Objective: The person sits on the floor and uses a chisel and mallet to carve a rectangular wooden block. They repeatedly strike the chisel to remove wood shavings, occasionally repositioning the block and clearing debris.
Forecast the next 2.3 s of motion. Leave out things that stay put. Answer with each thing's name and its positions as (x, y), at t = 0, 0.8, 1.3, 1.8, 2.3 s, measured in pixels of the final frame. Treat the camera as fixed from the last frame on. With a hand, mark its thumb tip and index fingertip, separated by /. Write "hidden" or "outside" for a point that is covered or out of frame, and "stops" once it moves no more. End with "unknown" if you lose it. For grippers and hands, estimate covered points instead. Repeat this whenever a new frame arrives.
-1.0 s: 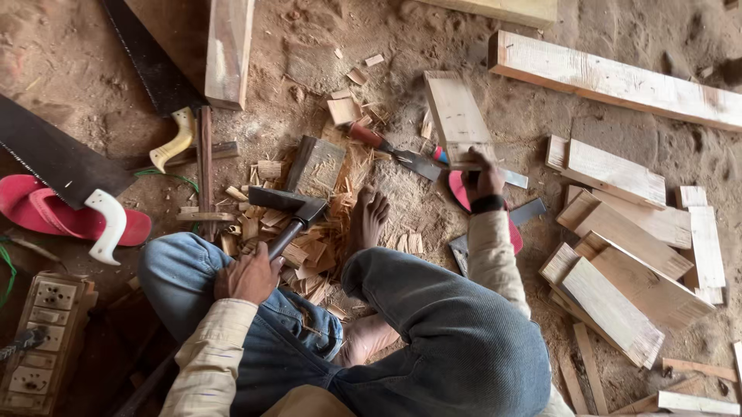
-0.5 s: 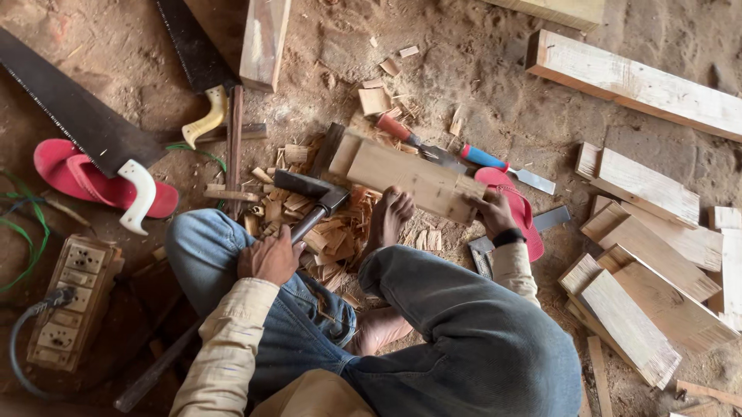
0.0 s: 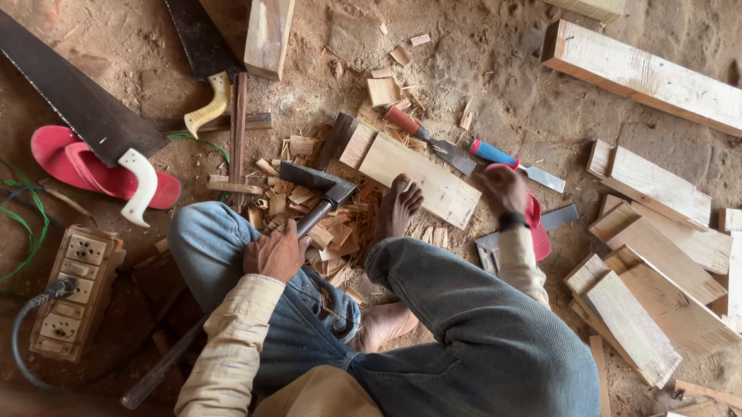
light wooden plank with notched end: (412, 174) (433, 184) (426, 189) (433, 199) (434, 204)
long-handled metal adze hammer: (304, 224) (314, 228) (312, 223) (359, 163) (368, 145)
left hand: (304, 239)/(290, 234) (314, 246)/(298, 231) (312, 243)/(301, 236) (348, 189)/(353, 201) (354, 180)/(356, 193)
right hand: (474, 177)/(484, 172) (394, 182)/(416, 150) (387, 185)/(418, 170) (384, 187)/(417, 181) (380, 192)/(415, 183)

